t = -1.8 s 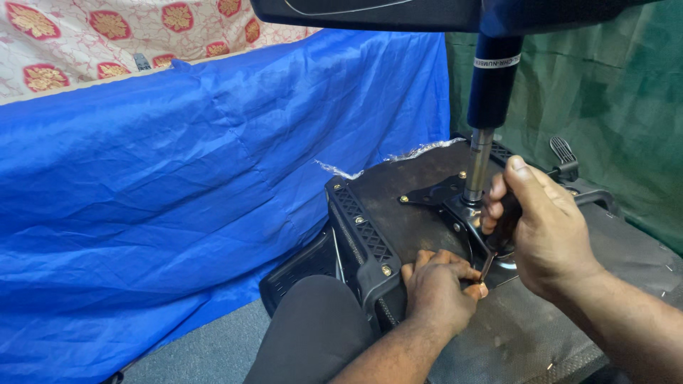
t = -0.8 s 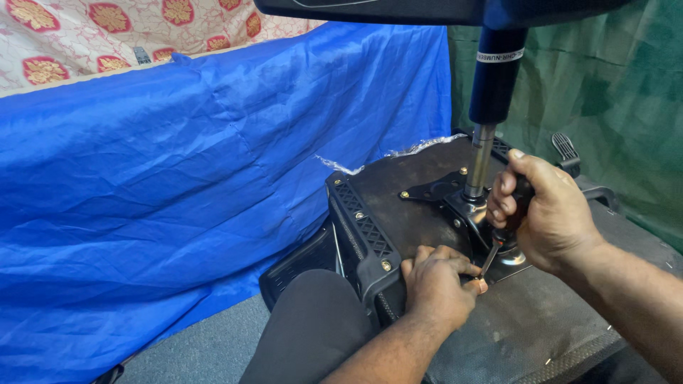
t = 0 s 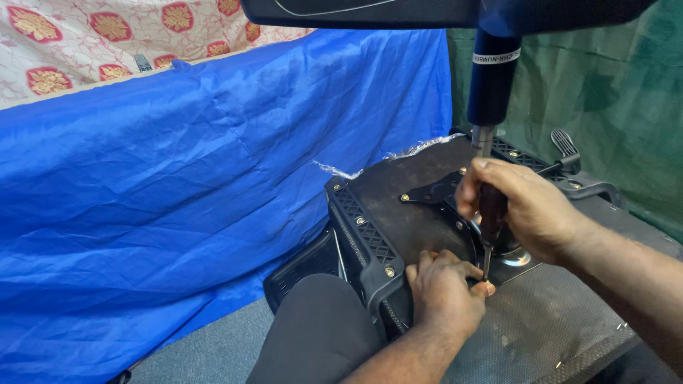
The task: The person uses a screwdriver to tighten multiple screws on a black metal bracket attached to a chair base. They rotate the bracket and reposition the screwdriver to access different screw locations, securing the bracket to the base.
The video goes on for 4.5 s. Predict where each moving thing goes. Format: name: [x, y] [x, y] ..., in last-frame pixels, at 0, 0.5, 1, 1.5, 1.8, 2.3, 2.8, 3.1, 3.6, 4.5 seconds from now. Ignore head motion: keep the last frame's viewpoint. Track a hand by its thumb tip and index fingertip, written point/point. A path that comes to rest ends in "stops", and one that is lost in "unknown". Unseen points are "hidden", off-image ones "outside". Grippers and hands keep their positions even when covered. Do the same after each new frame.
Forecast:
screwdriver with red and black handle: [490, 222] [506, 226] [492, 231] [509, 226] [503, 233] [507, 229] [496, 228] [509, 233] [488, 219] [639, 227]
black wheeled office chair: [473, 203] [473, 203] [473, 203] [473, 203] [473, 203] [473, 203] [473, 203] [473, 203] [478, 202] [508, 195]
left hand: [494, 289]/[482, 280] [495, 291]/[483, 282] [495, 294]/[482, 283] [494, 293]/[484, 283] [495, 294]/[484, 281] [493, 291]/[485, 281] [497, 294]/[483, 282] [498, 293]/[484, 281] [494, 294]/[475, 272] [446, 261]/[454, 251]
right hand: [486, 158]/[480, 190] [515, 157]/[509, 189] [482, 173]/[483, 205] [533, 147]/[515, 181] [504, 152]/[511, 197] [551, 146]/[516, 179] [489, 149]/[496, 193] [519, 162]/[509, 186] [464, 210]/[466, 211] [615, 201]/[612, 209]

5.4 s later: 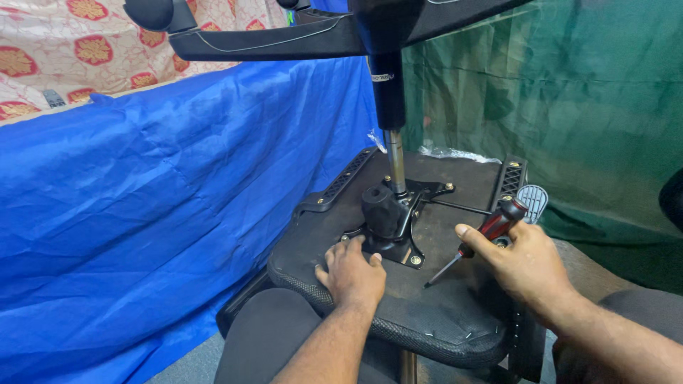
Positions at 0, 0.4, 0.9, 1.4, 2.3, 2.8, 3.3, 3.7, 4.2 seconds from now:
screwdriver with red and black handle: [486, 234] [482, 241] [448, 206] [451, 205] [415, 207] [397, 216] [384, 217] [394, 224] [387, 215]
black wheeled office chair: [401, 201] [398, 200] [390, 203] [378, 202] [375, 212] [368, 210] stops
left hand: [377, 259]/[361, 239] [388, 270]/[378, 246] [397, 276]/[389, 242] [398, 281]/[398, 262] [402, 286]/[395, 275] [400, 286]/[394, 279] [394, 283]/[393, 276] [390, 280]/[390, 259] [396, 285]/[396, 275]
right hand: [462, 231]/[477, 248] [462, 234]/[471, 254] [435, 203]/[454, 211] [437, 196]/[450, 215] [396, 199]/[400, 199] [415, 159]/[395, 193] [379, 167]/[369, 182] [395, 168]/[390, 186] [387, 165]/[376, 180]

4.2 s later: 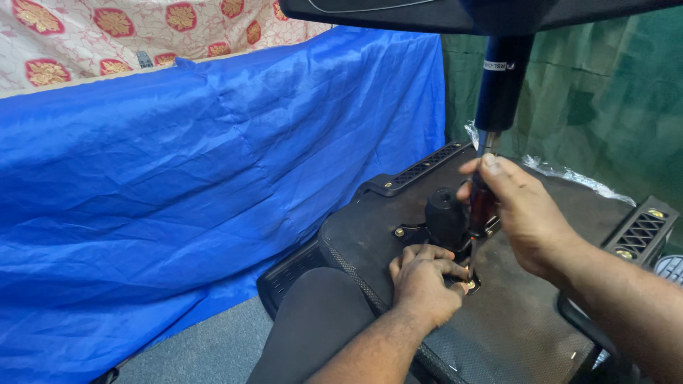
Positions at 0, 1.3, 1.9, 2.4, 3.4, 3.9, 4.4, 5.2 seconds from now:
screwdriver with red and black handle: [479, 215] [479, 217] [477, 220] [472, 223] [475, 215] [493, 222] [479, 218] [472, 222]
left hand: [467, 290]/[466, 279] [469, 274]/[468, 270] [469, 273]/[469, 270] [467, 279]/[470, 274] [465, 284]/[466, 273] [464, 287]/[465, 277] [462, 286]/[462, 276] [473, 289]/[464, 280]
right hand: [490, 161]/[472, 176] [489, 163]/[474, 184] [489, 167]/[468, 176] [465, 159]/[455, 186] [487, 157]/[465, 173] [516, 151]/[501, 185] [498, 159]/[474, 176] [479, 169]/[465, 178]

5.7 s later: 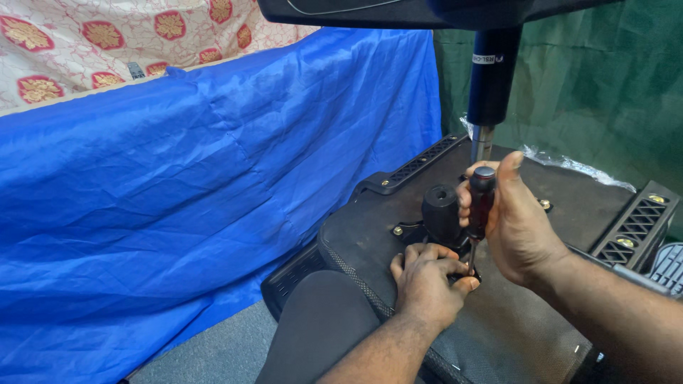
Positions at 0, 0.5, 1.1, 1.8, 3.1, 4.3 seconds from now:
screwdriver with red and black handle: [478, 215] [479, 216] [475, 217] [480, 223] [476, 231] [468, 216]
left hand: [478, 286]/[469, 275] [474, 287]/[469, 275] [471, 270]/[475, 263] [470, 272]/[470, 262] [472, 272]/[470, 263] [475, 271]/[472, 269]
right hand: [504, 158]/[466, 174] [483, 155]/[464, 174] [498, 156]/[461, 179] [494, 165]/[470, 184] [488, 150]/[477, 180] [465, 150]/[456, 175]

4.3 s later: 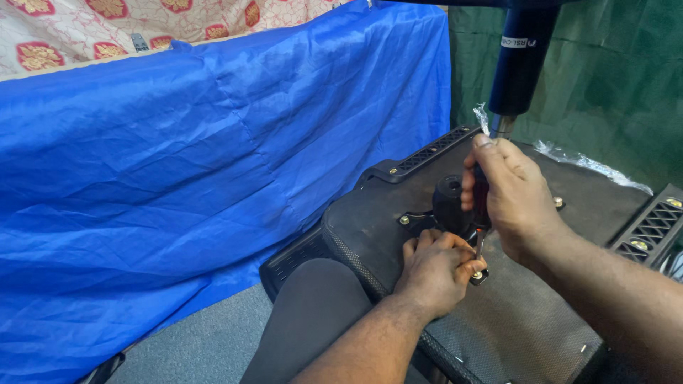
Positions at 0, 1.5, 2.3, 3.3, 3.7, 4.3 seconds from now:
screwdriver with red and black handle: [481, 208] [496, 207] [492, 209] [496, 210] [503, 210] [492, 210]
left hand: [482, 264]/[477, 263] [483, 281]/[474, 268] [485, 281]/[475, 267] [486, 281]/[476, 270] [483, 282]/[473, 267] [466, 275]/[474, 268]
right hand: [484, 140]/[471, 165] [498, 132]/[490, 170] [496, 154]/[484, 173] [505, 140]/[492, 168] [520, 132]/[504, 164] [502, 142]/[486, 175]

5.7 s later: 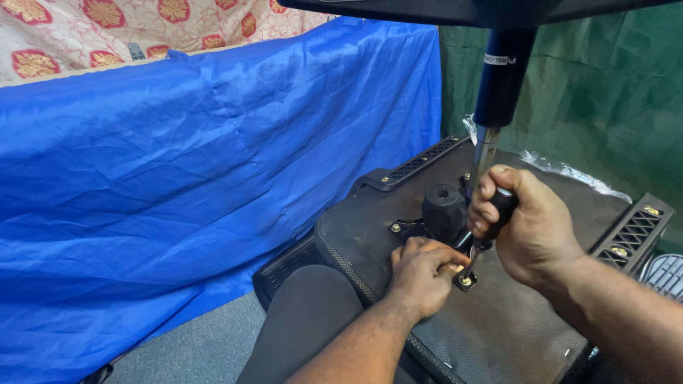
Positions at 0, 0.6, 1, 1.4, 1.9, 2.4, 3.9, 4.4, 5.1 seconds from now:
left hand: [456, 266]/[468, 265] [457, 269]/[468, 268] [465, 271]/[473, 265] [471, 268]/[472, 264] [468, 267]/[469, 261] [472, 260]/[477, 255] stops
right hand: [502, 159]/[489, 184] [489, 162]/[479, 194] [528, 154]/[502, 189] [495, 161]/[484, 188] [497, 147]/[478, 178] [490, 151]/[500, 194] [506, 163]/[476, 175] [509, 165]/[479, 185] [508, 168]/[482, 186]

